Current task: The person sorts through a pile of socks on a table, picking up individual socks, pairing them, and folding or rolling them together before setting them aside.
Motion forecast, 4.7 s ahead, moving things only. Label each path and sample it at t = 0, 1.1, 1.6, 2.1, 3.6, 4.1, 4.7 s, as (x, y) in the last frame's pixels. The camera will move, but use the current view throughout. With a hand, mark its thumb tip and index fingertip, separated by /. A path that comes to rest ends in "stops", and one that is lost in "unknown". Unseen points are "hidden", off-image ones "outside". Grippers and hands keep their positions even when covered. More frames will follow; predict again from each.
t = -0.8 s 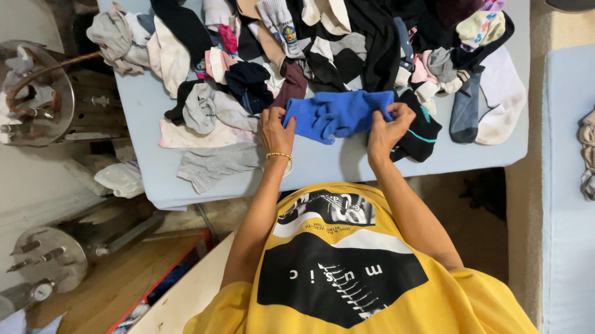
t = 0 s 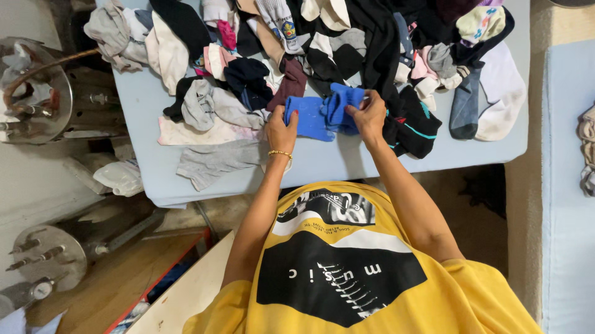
blue socks: (324, 113) (321, 119) (320, 124) (323, 123) (319, 116) (311, 119) (310, 119)
left hand: (294, 112)/(287, 114) (311, 119)/(306, 117) (308, 128)/(306, 120) (311, 124)/(332, 138) (309, 121)/(304, 115) (300, 119)/(298, 115) (301, 117)/(299, 116)
right hand: (346, 109)/(365, 93) (329, 130)/(331, 123) (338, 118)/(347, 99) (347, 141)/(337, 137) (349, 125)/(348, 99) (321, 123)/(318, 113) (315, 125)/(311, 115)

